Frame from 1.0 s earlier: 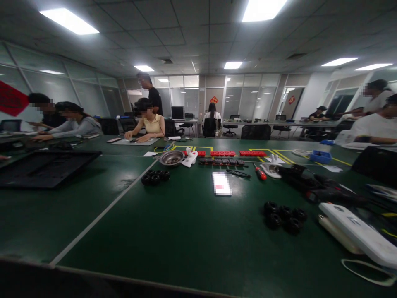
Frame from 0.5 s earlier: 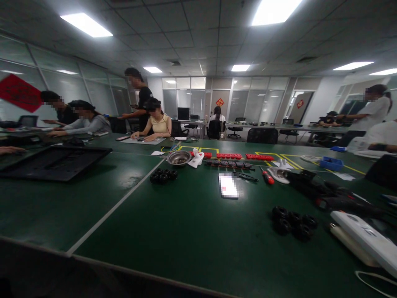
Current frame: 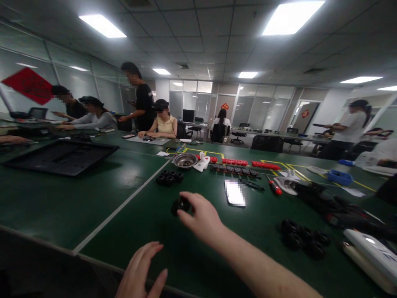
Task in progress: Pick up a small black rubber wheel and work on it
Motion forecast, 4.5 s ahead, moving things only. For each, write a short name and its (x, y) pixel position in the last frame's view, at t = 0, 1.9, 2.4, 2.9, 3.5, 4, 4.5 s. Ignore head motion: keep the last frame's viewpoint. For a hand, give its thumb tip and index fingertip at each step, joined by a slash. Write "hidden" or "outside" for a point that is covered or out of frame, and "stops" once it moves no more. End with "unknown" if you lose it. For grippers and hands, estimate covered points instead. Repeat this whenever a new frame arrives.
small black rubber wheel: (288, 226) (288, 226) (275, 210) (263, 267) (238, 222) (235, 212) (237, 209)
small black rubber wheel: (181, 207) (180, 183) stops
right hand: (179, 215)/(181, 196) (301, 211)/(297, 206) (267, 204)/(270, 204) (268, 259)/(255, 274) (239, 206)/(233, 219) (240, 207)/(234, 211) (237, 212)/(236, 205)

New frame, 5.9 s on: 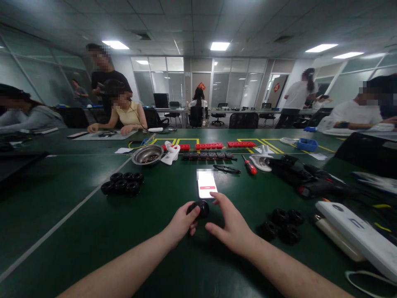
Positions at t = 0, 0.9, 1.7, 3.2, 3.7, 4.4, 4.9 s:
small black rubber wheel: (200, 210) (201, 217) stops
right hand: (208, 221)/(208, 198) (208, 226)/(205, 209) (206, 227)/(203, 211) (207, 230)/(201, 210) (205, 231)/(203, 212) (205, 223)/(206, 214) (204, 226)/(206, 214)

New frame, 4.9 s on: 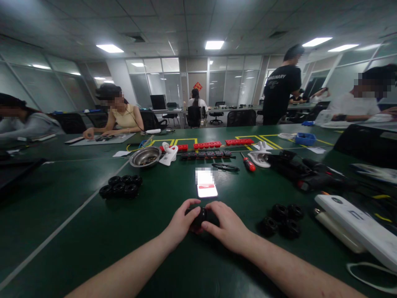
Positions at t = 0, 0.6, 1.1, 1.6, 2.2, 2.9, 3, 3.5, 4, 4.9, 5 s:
right hand: (203, 225)/(205, 213) (205, 222)/(203, 215) (204, 227)/(202, 213) (204, 230)/(199, 210) (203, 228)/(201, 207) (204, 222)/(203, 214) (205, 224)/(201, 211) (203, 234)/(199, 211) (206, 227)/(200, 207) (206, 221)/(203, 210) (204, 224)/(201, 206)

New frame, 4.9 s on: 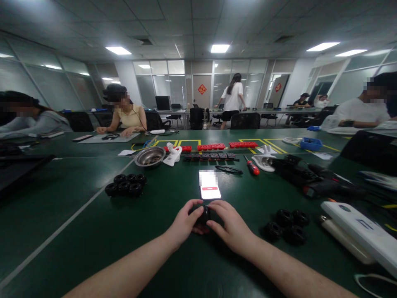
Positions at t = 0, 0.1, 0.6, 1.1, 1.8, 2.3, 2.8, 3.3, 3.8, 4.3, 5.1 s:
right hand: (210, 222)/(207, 211) (208, 226)/(205, 207) (209, 226)/(206, 206) (208, 228)/(205, 207) (208, 223)/(208, 216) (208, 225)/(206, 211) (208, 225)/(207, 214) (207, 230)/(206, 214) (210, 225)/(204, 211) stops

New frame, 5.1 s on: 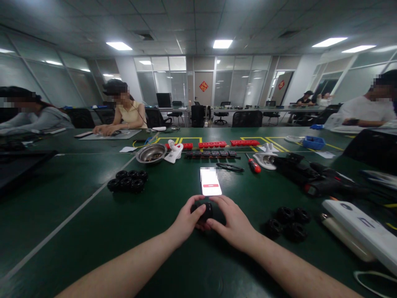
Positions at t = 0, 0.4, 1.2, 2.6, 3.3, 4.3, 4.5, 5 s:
right hand: (209, 221)/(207, 201) (210, 219)/(207, 205) (210, 222)/(207, 207) (209, 222)/(206, 208) (210, 222)/(207, 207) (209, 219)/(209, 212) (208, 221)/(208, 212) (209, 218)/(209, 216)

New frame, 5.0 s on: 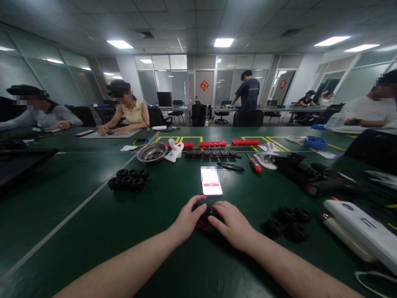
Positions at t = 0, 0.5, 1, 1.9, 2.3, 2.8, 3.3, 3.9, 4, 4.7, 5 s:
right hand: (209, 217)/(210, 215) (209, 220)/(209, 208) (211, 222)/(208, 207) (210, 219)/(210, 210) (211, 225)/(210, 208) (211, 221)/(208, 207) (210, 226)/(206, 206) (210, 222)/(207, 206) (211, 222)/(207, 206) (210, 224)/(206, 208) (210, 218)/(210, 209)

